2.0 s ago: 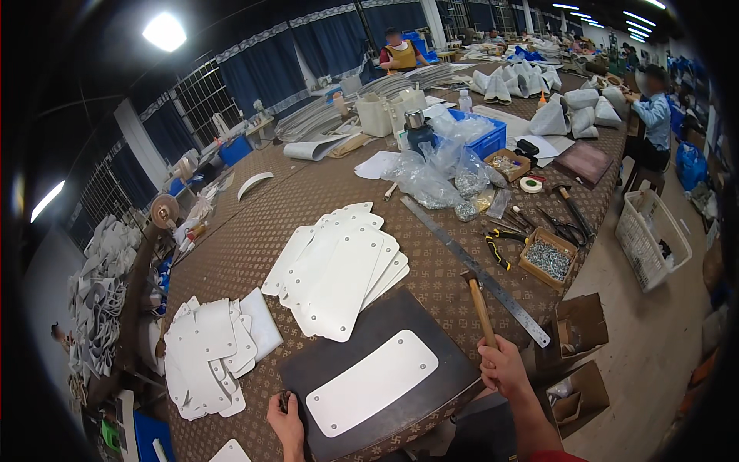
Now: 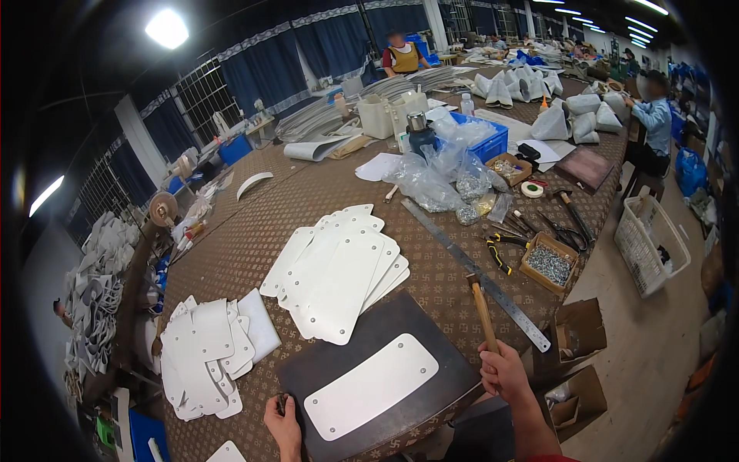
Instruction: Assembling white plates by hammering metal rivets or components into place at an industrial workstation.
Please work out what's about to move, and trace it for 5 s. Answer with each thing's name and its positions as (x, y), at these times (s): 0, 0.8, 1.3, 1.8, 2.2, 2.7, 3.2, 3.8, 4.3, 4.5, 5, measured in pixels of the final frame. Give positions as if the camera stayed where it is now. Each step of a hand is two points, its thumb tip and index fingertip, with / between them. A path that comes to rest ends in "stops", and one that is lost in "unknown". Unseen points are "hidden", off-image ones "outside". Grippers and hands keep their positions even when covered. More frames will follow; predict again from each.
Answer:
wooden-handled hammer: hidden (484, 304) (484, 303) (487, 318) (489, 303) (490, 302) (491, 300) (492, 303) (456, 354) (418, 387) (415, 408)
metal rivet punch: (282, 404) (281, 403) (283, 401) (284, 400) (285, 400) (288, 400) (312, 394) (311, 397) (351, 374) (356, 375) (353, 385)

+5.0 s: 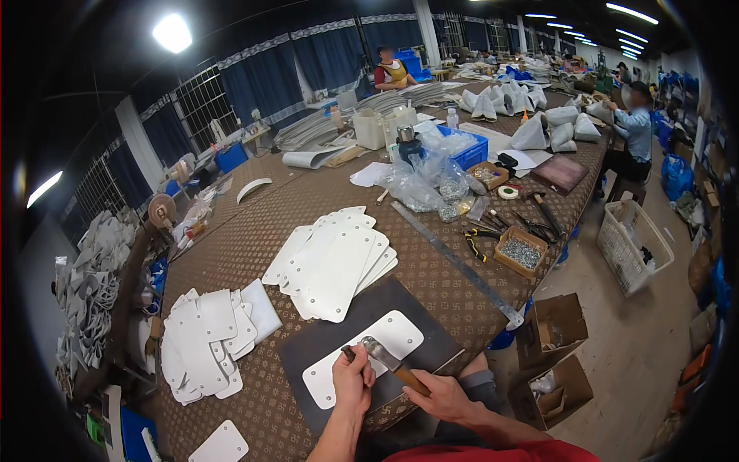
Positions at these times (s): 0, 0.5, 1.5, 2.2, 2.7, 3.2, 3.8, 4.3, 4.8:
wooden-handled hammer: (404, 374) (410, 379) (444, 386) (442, 398) (442, 402) (449, 397) (445, 404) (444, 405) (441, 411)
metal rivet punch: (349, 353) (349, 352) (390, 368) (404, 369) (407, 373) (407, 373) (393, 384) stops
left hand: (360, 347)/(364, 354) (364, 345)/(371, 336) (397, 369)/(415, 364) (428, 372)/(429, 363) (426, 375)/(434, 369) (420, 373)/(429, 372) (412, 390)/(417, 385) (411, 391)/(418, 384) (415, 398)/(412, 387)
right hand: (405, 393)/(410, 376) (405, 393)/(410, 378) (432, 387)/(423, 401) (444, 371)/(435, 379) (454, 352)/(434, 364) (471, 352)/(453, 353) (471, 363)/(458, 364) (442, 385)/(434, 374) (437, 387)/(436, 374)

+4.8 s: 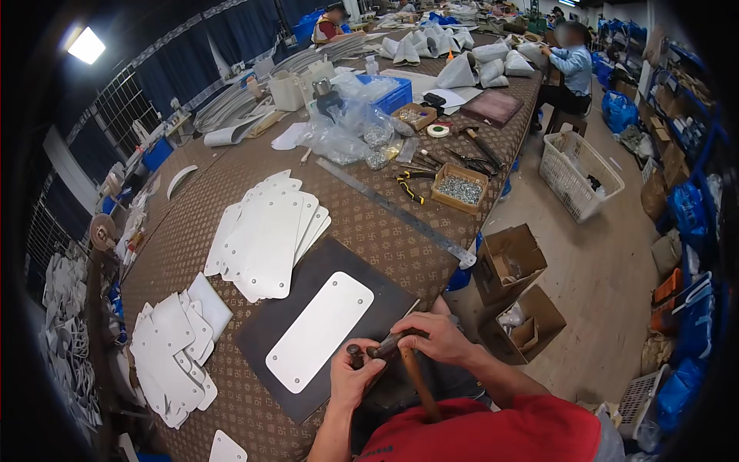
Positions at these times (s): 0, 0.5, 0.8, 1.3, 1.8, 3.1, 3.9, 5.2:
wooden-handled hammer: (412, 367) (406, 361) (399, 356) (393, 336) (392, 346) (402, 323) (411, 322) (413, 307)
metal rivet punch: (356, 353) (358, 357) (354, 364) (340, 351) (328, 347) (359, 344) (376, 350) (385, 360)
left hand: (380, 359)/(375, 348) (379, 357)/(370, 345) (372, 362)/(357, 345) (362, 347)/(344, 331) (350, 349)/(344, 339) (365, 340)/(376, 338) (387, 346)/(395, 344) (400, 355)/(395, 345)
right hand: (400, 343)/(395, 330) (422, 388)/(412, 381) (412, 390)/(415, 384) (402, 373)/(405, 364) (394, 376)/(395, 373) (396, 356)/(399, 351) (414, 356)/(413, 350) (408, 345)/(411, 342)

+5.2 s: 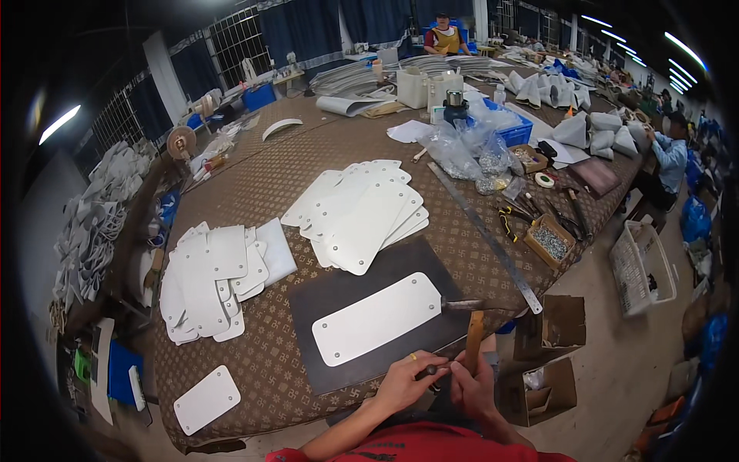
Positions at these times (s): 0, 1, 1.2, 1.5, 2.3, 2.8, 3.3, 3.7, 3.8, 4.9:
wooden-handled hammer: (475, 333) (476, 332) (476, 332) (475, 332) (475, 332) (475, 332) (477, 332) (476, 332) (476, 332) (448, 344)
metal rivet punch: (428, 371) (430, 376) (429, 376) (430, 376) (429, 376) (429, 377) (430, 377) (428, 376) (426, 376) (402, 367)
left hand: (443, 372)/(444, 360) (435, 378)/(445, 364) (437, 377)/(445, 364) (439, 377)/(445, 364) (440, 378)/(444, 364) (440, 377)/(443, 367) (442, 377)/(446, 365) (444, 377)/(445, 365) (444, 377)/(444, 365) (423, 366)/(426, 368)
right hand: (454, 365)/(458, 363) (457, 363)/(459, 364) (456, 363)/(458, 365) (456, 363)/(459, 363) (455, 363)/(458, 364) (455, 364)/(457, 365) (456, 362)/(459, 364) (457, 362)/(459, 364) (456, 362)/(459, 364) (432, 372)/(438, 372)

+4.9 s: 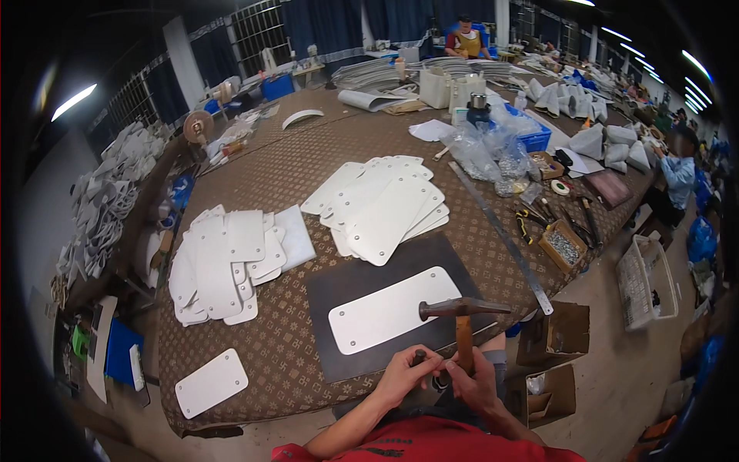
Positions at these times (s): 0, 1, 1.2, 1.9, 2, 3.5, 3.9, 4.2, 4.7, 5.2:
wooden-handled hammer: (464, 337) (475, 331) (481, 330) (468, 337) (466, 339) (378, 300) (436, 309) (472, 263) (468, 288) (519, 283)
metal rivet punch: (418, 358) (370, 354) (320, 345) (312, 339) (308, 337) (350, 295) (352, 321) (354, 328) (360, 314) (429, 259)
left hand: (439, 358)/(441, 361) (375, 362)/(383, 351) (325, 345)/(328, 333) (313, 336)/(312, 328) (311, 334)/(310, 326) (354, 303)/(352, 296) (355, 326)/(356, 318) (356, 336)/(358, 328) (366, 322)/(366, 314) (434, 264)/(434, 257)
right hand: (448, 365)/(453, 365) (458, 359)/(462, 360) (464, 359)/(467, 359) (457, 365)/(460, 364) (454, 366)/(457, 365) (402, 331)/(416, 333) (443, 350)/(452, 360) (466, 330)/(472, 344) (462, 339)/(469, 350) (515, 325)/(516, 337)

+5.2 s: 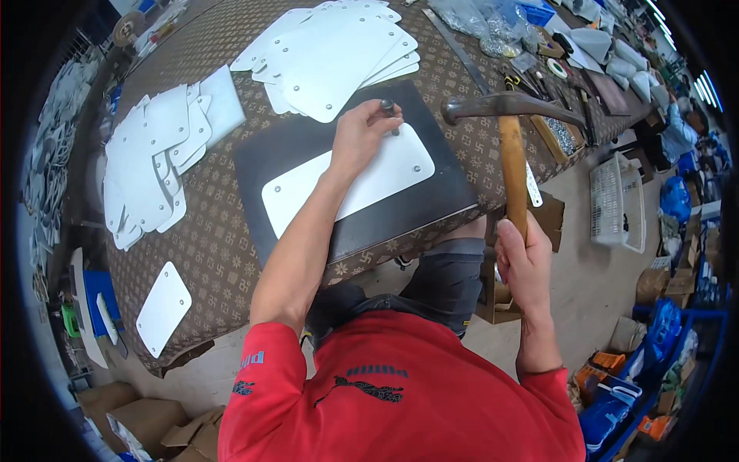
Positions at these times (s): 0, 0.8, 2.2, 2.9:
wooden-handled hammer: (514, 164) (536, 146) (496, 124) (509, 122)
metal rivet punch: (389, 115) (401, 132) (274, 189) (214, 119)
white riveted plate: (352, 185) (352, 185) (348, 185) (353, 62)
left hand: (395, 121)/(396, 113) (409, 137)/(408, 130) (287, 204)/(267, 176) (224, 116)/(207, 114)
right hand: (505, 219)/(504, 235) (525, 202)/(524, 221) (483, 157)/(486, 175) (486, 153)/(489, 168)

